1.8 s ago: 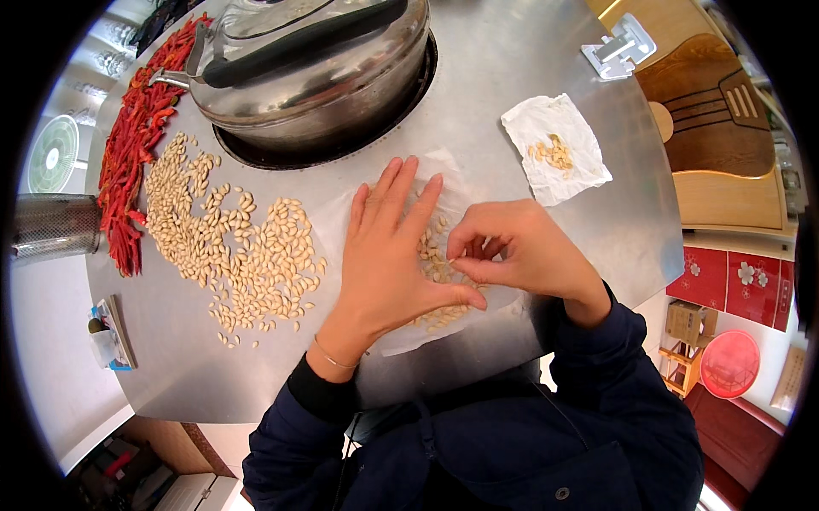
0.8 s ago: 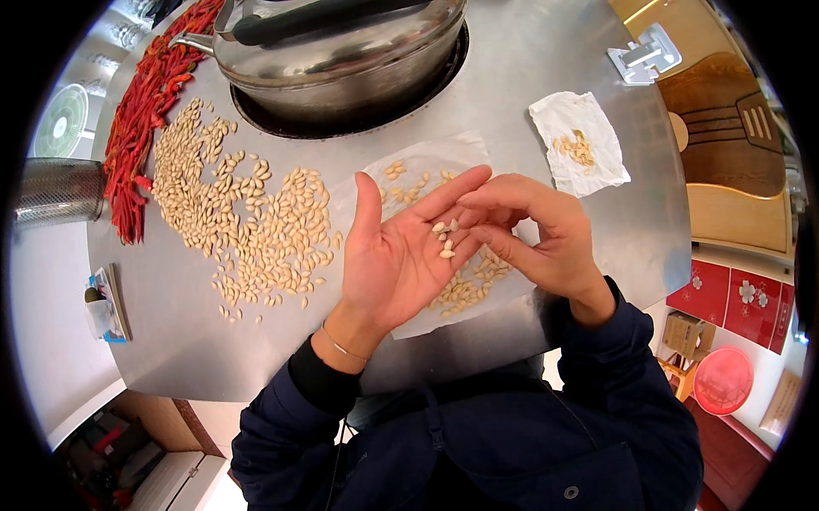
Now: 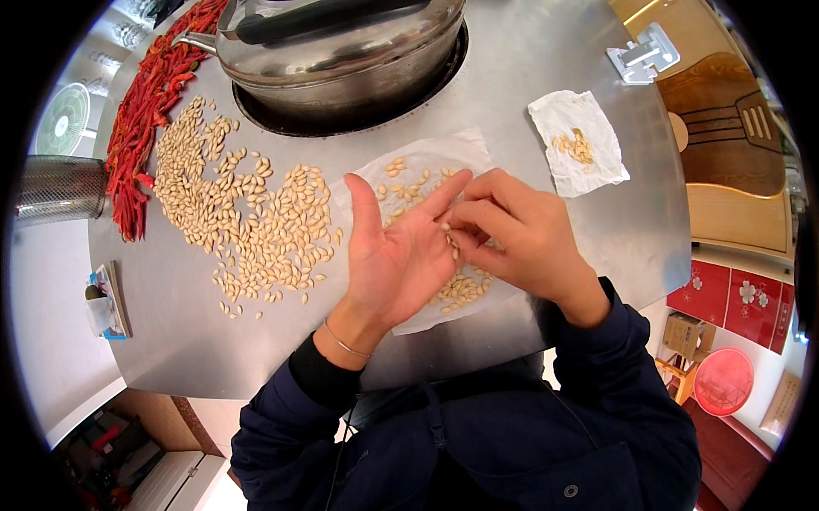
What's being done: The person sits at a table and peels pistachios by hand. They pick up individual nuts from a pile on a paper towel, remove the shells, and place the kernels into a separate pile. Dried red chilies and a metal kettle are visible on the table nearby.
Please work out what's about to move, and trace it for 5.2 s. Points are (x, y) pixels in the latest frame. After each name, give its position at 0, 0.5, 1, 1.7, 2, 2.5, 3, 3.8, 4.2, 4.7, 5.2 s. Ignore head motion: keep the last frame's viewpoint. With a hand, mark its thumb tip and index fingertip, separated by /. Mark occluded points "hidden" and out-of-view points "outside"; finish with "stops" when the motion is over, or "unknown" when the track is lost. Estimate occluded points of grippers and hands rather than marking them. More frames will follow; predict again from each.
left hand: (336, 173)/(479, 178) (405, 169)/(483, 180) (457, 206)/(478, 209) (452, 215)/(457, 217) (315, 223)/(312, 221) (272, 284)/(265, 280) (430, 249)/(405, 193) (481, 259)/(433, 156) (484, 272)/(448, 154) (481, 277)/(433, 144) (478, 282)/(438, 145)
right hand: (462, 230)/(461, 220) (480, 214)/(484, 197) (475, 210)/(481, 198) (565, 144)/(568, 140) (582, 144)/(587, 140) (554, 144)/(557, 135) (478, 204)/(474, 193) (452, 200)/(462, 184) (459, 196)/(466, 180) (451, 216)/(457, 190) (451, 215)/(457, 191)

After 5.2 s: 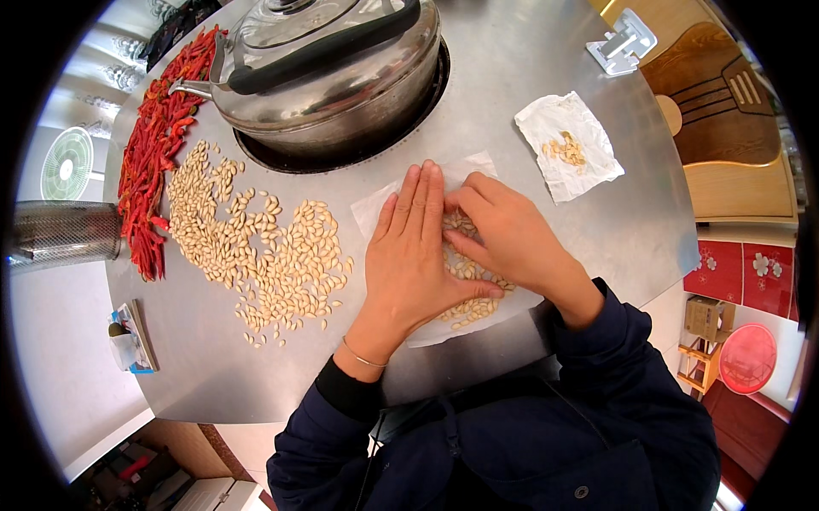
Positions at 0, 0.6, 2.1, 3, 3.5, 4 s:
left hand: (487, 293)/(433, 168) (489, 294)/(430, 169) (381, 215)/(471, 204) (321, 223)/(456, 201) (328, 221)/(459, 202) (439, 237)/(458, 237)
right hand: (453, 232)/(455, 210) (458, 235)/(459, 220) (456, 259)/(445, 247) (466, 250)/(456, 234) (458, 263)/(453, 245) (459, 241)/(465, 229)

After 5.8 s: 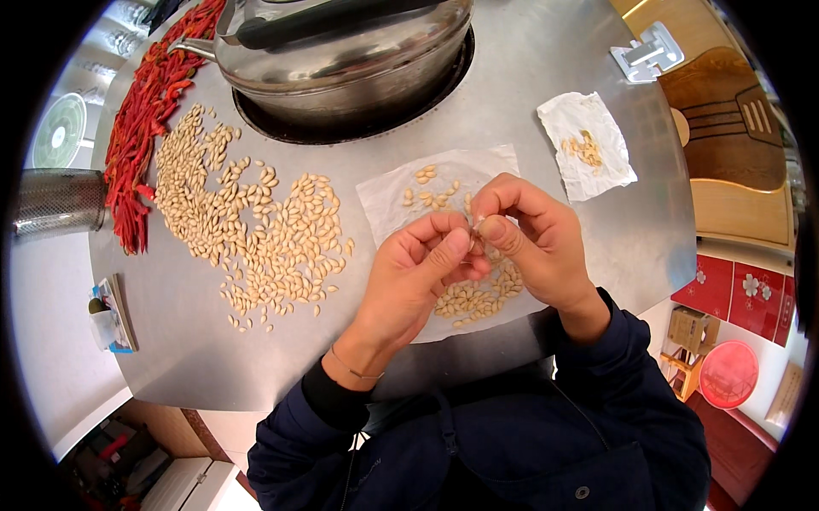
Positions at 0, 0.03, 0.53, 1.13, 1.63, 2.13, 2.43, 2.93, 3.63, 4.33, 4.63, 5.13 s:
small handful of pale seeds: hidden hidden (438, 252) (446, 247) (442, 248) (439, 249) (440, 243) (442, 244) (443, 244) (396, 264) hidden hidden
left hand: (453, 234)/(473, 226) (452, 232)/(473, 224) (394, 192)/(468, 188) (379, 194)/(463, 186) (456, 227)/(469, 230) (407, 201)/(464, 197) (350, 188)/(458, 175) (345, 188)/(461, 176) (310, 200)/(454, 168) (323, 224)/(407, 196) (233, 337)/(250, 264) (373, 306)/(344, 251)
right hand: (475, 229)/(475, 220) (476, 228)/(476, 220) (581, 147)/(585, 143) (471, 235)/(473, 223) (473, 233)/(478, 218) (595, 148)/(596, 134) (545, 160)/(548, 144) (526, 144)/(532, 142) (466, 237)/(467, 225) (472, 214)/(469, 206) (481, 204)/(476, 198) (492, 227)/(489, 220)

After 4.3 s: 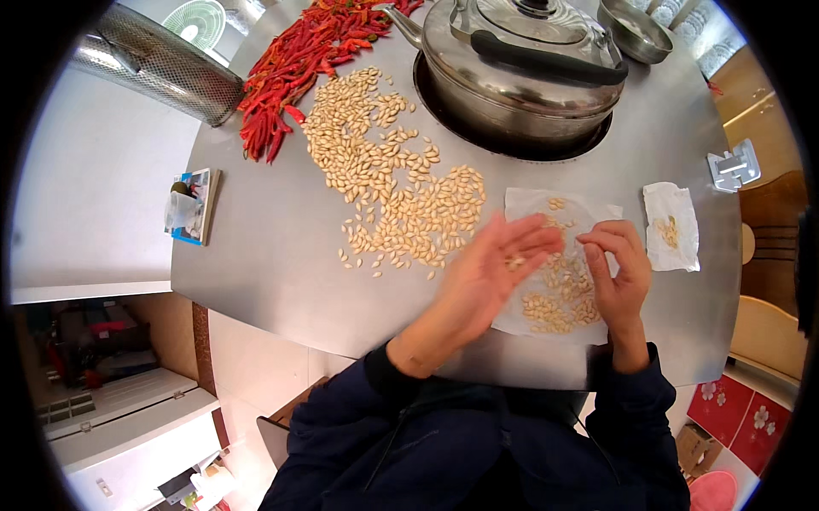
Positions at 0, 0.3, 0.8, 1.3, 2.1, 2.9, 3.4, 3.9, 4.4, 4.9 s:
left hand: (477, 205)/(537, 215) (359, 260)/(390, 212) (477, 291)/(480, 234) (560, 286)/(551, 203) (562, 302)/(545, 195) (561, 322)/(565, 209) (554, 308)/(554, 186) (554, 310)/(549, 185) (557, 309)/(553, 184) (553, 302)/(557, 187)
right hand: (581, 246)/(583, 238) (590, 241)/(589, 234) (590, 263)/(590, 256) (596, 243)/(600, 237) (574, 250)/(576, 241) (566, 266)/(572, 257) (548, 264)/(552, 239) (543, 268)/(550, 243) (542, 271)/(546, 250) (551, 291)/(557, 277)

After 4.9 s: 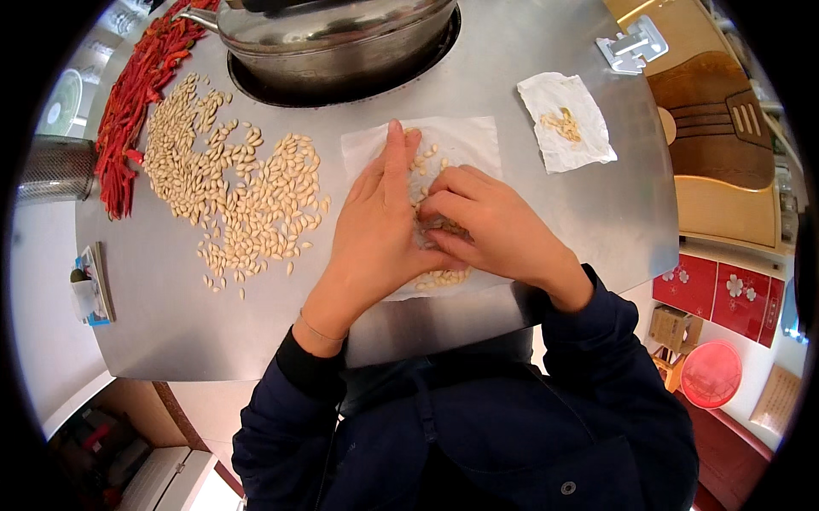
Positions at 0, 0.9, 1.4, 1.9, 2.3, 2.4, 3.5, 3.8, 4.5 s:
large white paper towel: (425, 204) (425, 204) (425, 204) (436, 182) (395, 186) (385, 184) (475, 176) (463, 173) (433, 173)
left hand: (446, 246)/(395, 118) (433, 206)/(423, 137) (416, 186)/(401, 134) (308, 204)/(291, 183) (281, 233)/(269, 210) (283, 236)/(268, 215) (436, 324)/(433, 258) (396, 322)/(392, 260) (297, 256)/(283, 249)
right hand: (434, 236)/(434, 219) (439, 282)/(436, 259) (480, 195)/(501, 169) (475, 168)/(488, 163) (442, 159)/(447, 149) (422, 152)/(429, 144) (516, 138)/(505, 121) (501, 147)/(494, 138) (354, 245)/(344, 234)

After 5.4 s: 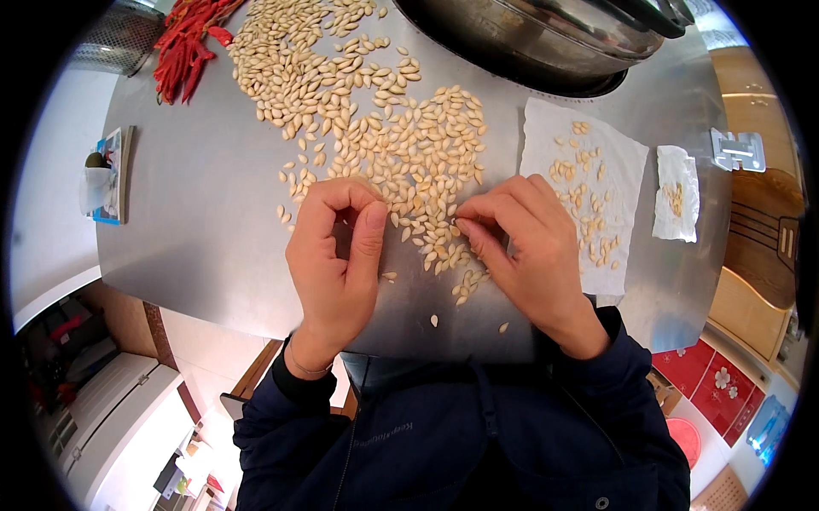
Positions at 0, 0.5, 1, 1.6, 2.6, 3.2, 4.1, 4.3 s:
single pale seed: hidden hidden hidden (436, 255) (397, 243) hidden hidden hidden
left hand: (385, 208)/(376, 205) (401, 216)/(394, 204) (339, 255)/(388, 226) (339, 210)/(436, 164) (309, 206)/(400, 155) (293, 224)/(326, 280) (294, 222)/(333, 262) (285, 228)/(347, 193)
right hand: (471, 226)/(475, 217) (461, 234)/(466, 221) (474, 232)/(473, 215) (462, 252)/(465, 232) (464, 242)/(469, 226) (481, 247)/(479, 237) (465, 235)/(472, 227) (460, 236)/(466, 228)

